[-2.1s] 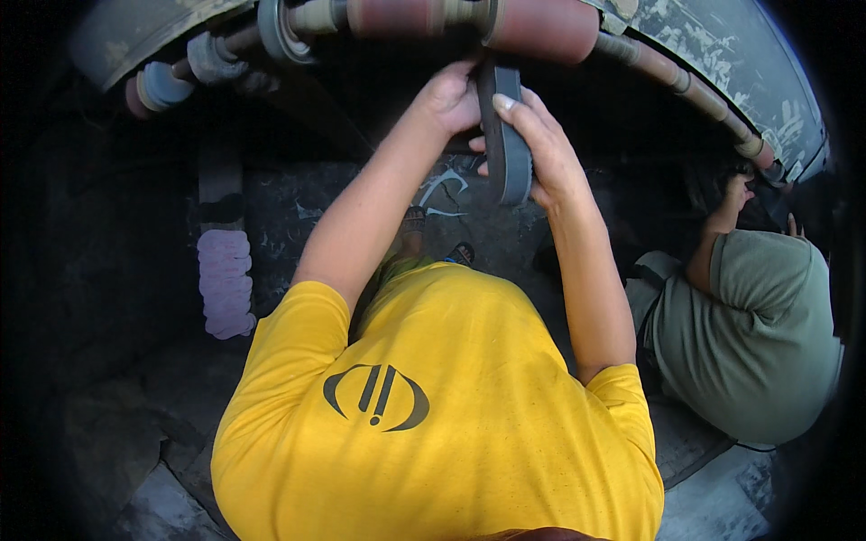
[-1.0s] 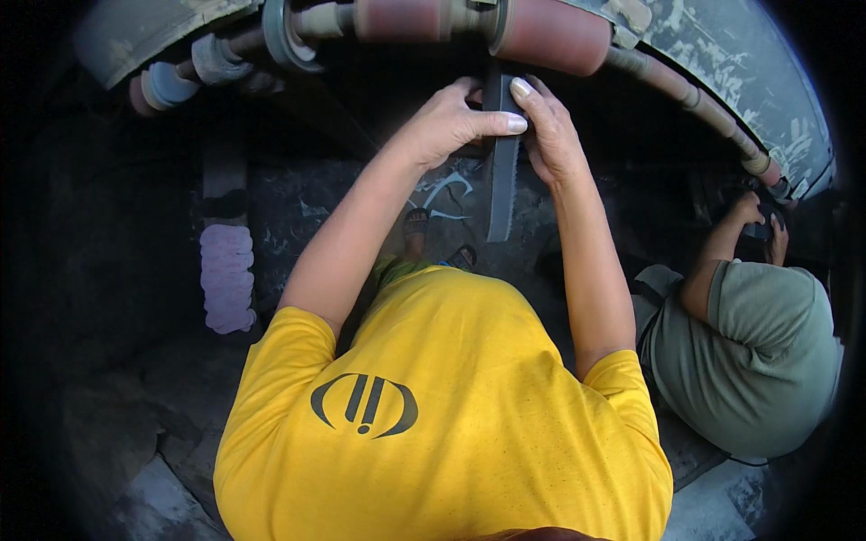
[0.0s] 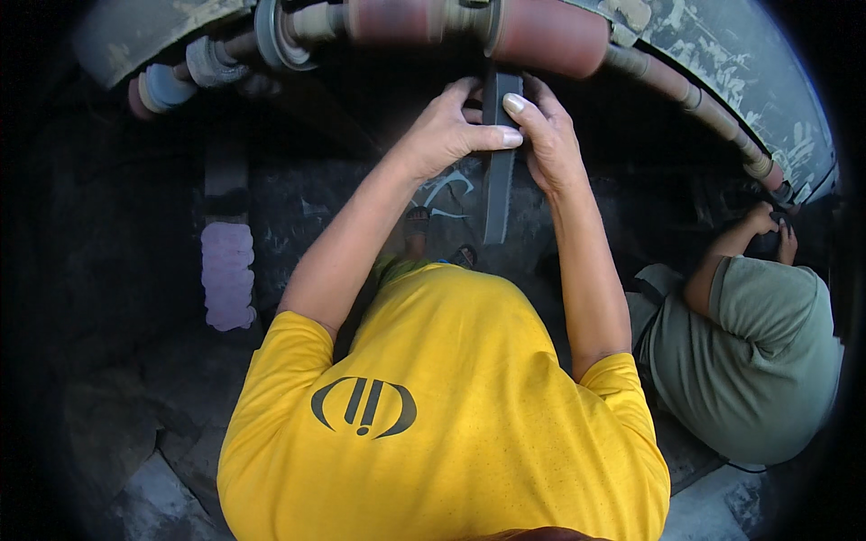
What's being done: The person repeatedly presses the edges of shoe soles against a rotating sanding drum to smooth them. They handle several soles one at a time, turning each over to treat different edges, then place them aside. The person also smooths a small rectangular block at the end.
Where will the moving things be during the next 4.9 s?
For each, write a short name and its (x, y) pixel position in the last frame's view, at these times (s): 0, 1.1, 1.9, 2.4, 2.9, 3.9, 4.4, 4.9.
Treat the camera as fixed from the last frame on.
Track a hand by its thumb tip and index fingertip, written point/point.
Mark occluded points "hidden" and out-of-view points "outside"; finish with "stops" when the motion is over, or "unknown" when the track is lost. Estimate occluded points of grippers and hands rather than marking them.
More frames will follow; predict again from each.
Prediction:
dark gray shoe sole: (501, 151) (505, 119) (501, 100) (512, 112) (509, 112) (537, 140) (510, 86) (515, 107)
left hand: (515, 144)/(487, 88) (497, 158)/(463, 121) (483, 99)/(506, 105) (483, 101)/(507, 103) (481, 98)/(508, 103) (504, 105)/(533, 108) (474, 44)/(488, 44) (483, 57)/(497, 55)
right hand: (509, 102)/(509, 76) (515, 120)/(519, 109) (493, 90)/(512, 105) (495, 113)/(521, 103) (503, 118)/(522, 115) (522, 172)/(549, 146) (493, 88)/(521, 94) (504, 129)/(527, 121)

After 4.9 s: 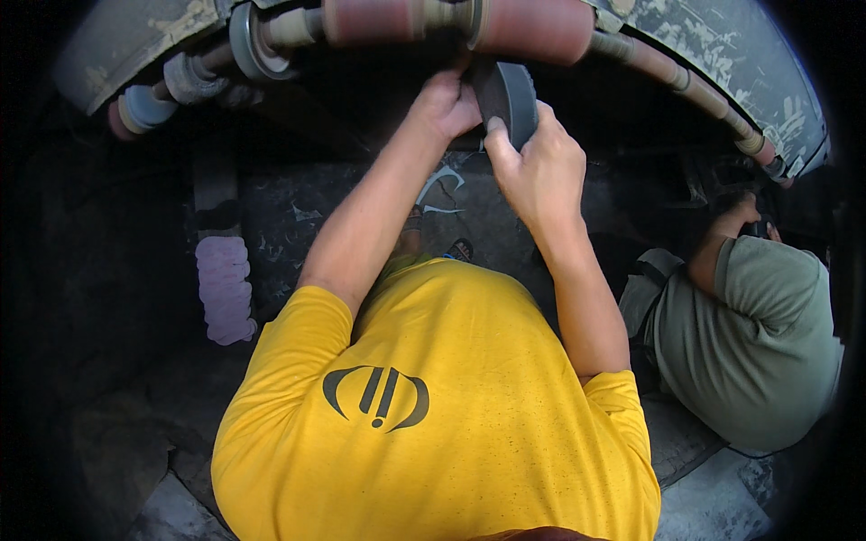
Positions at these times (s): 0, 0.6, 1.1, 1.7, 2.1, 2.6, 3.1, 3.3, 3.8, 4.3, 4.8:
dark gray shoe sole: (505, 100) (540, 152) (507, 90) (542, 177) (549, 189) (520, 175) (496, 171) (511, 160) (510, 167) (502, 165) (506, 159)
left hand: (468, 50)/(482, 48) (497, 79)/(529, 83) (453, 29)/(477, 27) (492, 80)/(524, 80) (528, 121)/(555, 114) (533, 193)/(495, 118) (506, 152)/(484, 119) (520, 109)/(501, 102) (524, 169)/(495, 97) (515, 143)/(486, 101) (516, 156)/(491, 97)
right hand: (495, 125)/(519, 115) (525, 221)/(550, 195) (498, 116)/(522, 100) (525, 250)/(550, 228) (532, 298)/(542, 241) (519, 144)/(536, 153) (512, 168)/(504, 132) (522, 122)/(511, 101) (519, 185)/(521, 128) (510, 107)/(496, 105) (510, 121)/(507, 95)

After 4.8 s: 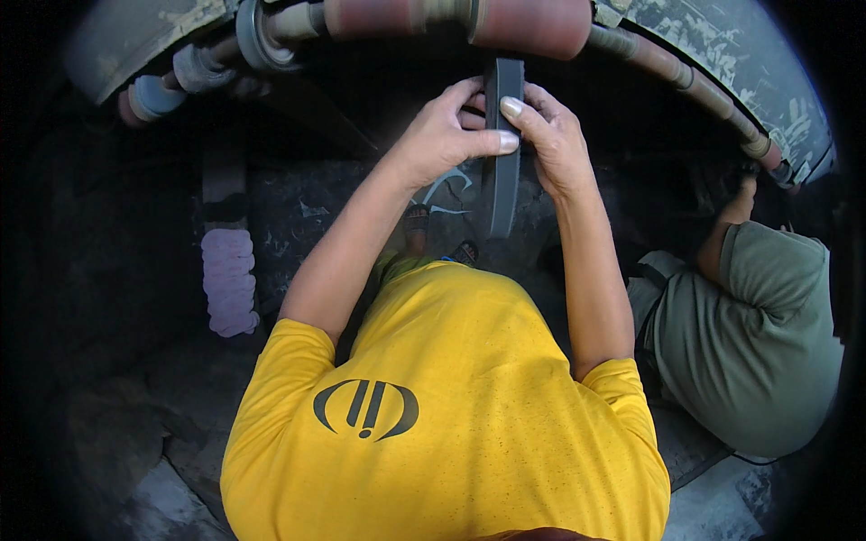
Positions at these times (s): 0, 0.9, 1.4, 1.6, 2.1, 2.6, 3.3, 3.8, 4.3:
dark gray shoe sole: (503, 149) (508, 105) (495, 81) (481, 84) (499, 88) (498, 97) (495, 95) (511, 146) (501, 83)
left hand: (512, 144)/(490, 89) (496, 130)/(467, 77) (472, 94)/(495, 95) (469, 73)/(490, 78) (470, 63)/(493, 69) (458, 60)/(483, 60) (457, 24)/(480, 25) (465, 62)/(497, 66) (454, 8)/(475, 9)
right hand: (505, 109)/(505, 87) (508, 106)/(518, 99) (477, 82)/(504, 85) (471, 64)/(491, 87) (474, 89)/(502, 74) (481, 113)/(502, 96) (477, 119)/(504, 89) (494, 203)/(526, 162) (480, 99)/(507, 75)

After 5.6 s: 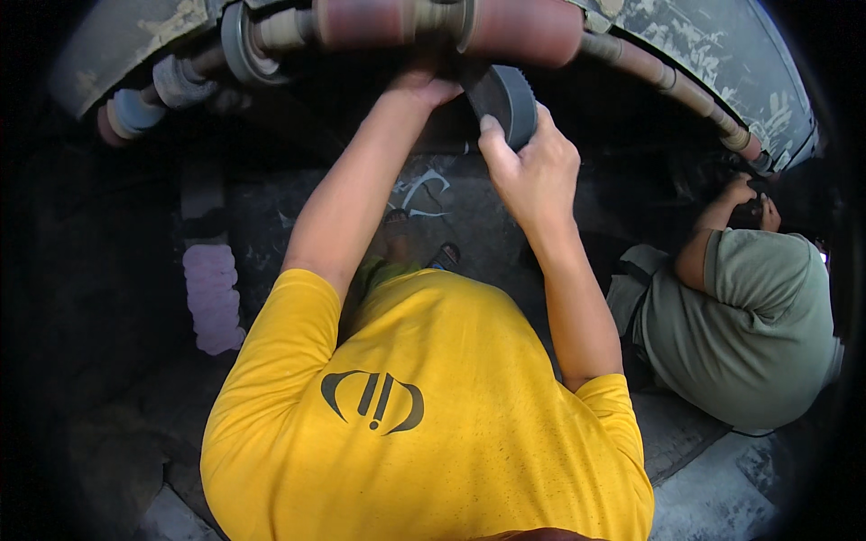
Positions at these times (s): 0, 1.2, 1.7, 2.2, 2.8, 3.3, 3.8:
dark gray shoe sole: (502, 101) (497, 132) (509, 179) (499, 182) (494, 164) (490, 152) (495, 151)
left hand: (444, 29)/(465, 27) (462, 44)/(480, 40) (490, 96)/(514, 91) (516, 176)/(471, 110) (504, 164)/(471, 90) (502, 134)/(469, 91) (509, 175)/(468, 79)
right hand: (488, 121)/(514, 104) (505, 95)/(489, 88) (515, 229)/(514, 165) (522, 148)/(513, 112) (501, 127)/(501, 84) (500, 98)/(491, 74) (506, 148)/(506, 83)

